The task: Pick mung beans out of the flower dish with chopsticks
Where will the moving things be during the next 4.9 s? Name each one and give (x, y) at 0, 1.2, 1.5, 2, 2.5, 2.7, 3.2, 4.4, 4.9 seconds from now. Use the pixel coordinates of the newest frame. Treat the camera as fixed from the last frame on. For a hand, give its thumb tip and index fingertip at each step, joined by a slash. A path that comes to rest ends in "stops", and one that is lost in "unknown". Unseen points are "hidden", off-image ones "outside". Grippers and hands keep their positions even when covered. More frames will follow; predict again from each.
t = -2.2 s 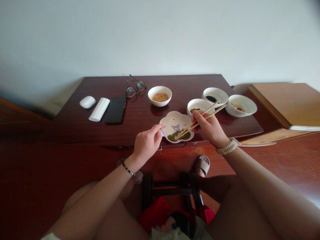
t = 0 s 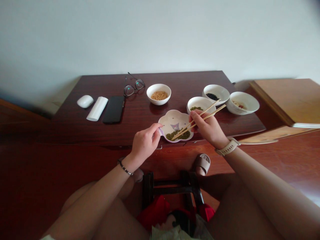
right hand: (190, 111)/(191, 123) (189, 111)/(190, 122) (191, 109)/(191, 121) (189, 109)/(189, 121) (189, 111)/(189, 122) (190, 111)/(190, 122) (188, 112)/(189, 124) (184, 114)/(185, 126) (184, 115)/(185, 126)

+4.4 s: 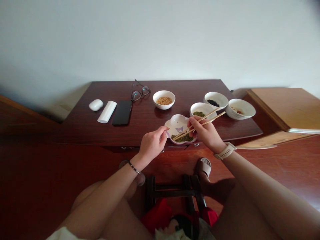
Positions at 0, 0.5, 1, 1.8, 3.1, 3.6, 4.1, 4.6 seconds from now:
right hand: (189, 117)/(189, 128) (189, 118)/(189, 128) (190, 118)/(191, 127) (192, 119)/(193, 128) (193, 119)/(193, 128) (194, 119)/(193, 127) (194, 119)/(192, 127) (197, 117)/(194, 126)

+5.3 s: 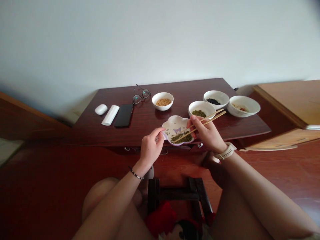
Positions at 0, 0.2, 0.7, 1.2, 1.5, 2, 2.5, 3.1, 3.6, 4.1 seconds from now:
pair of wooden chopsticks: (199, 126) (200, 125) (203, 121) (215, 120) (213, 120) stops
right hand: (192, 116)/(188, 128) (193, 114)/(191, 126) (197, 112)/(196, 124) (203, 111)/(204, 124) (204, 111)/(204, 124) (206, 111)/(206, 123) (203, 113)/(202, 125) (205, 111)/(205, 124) (206, 111)/(204, 124) (203, 113)/(202, 125)

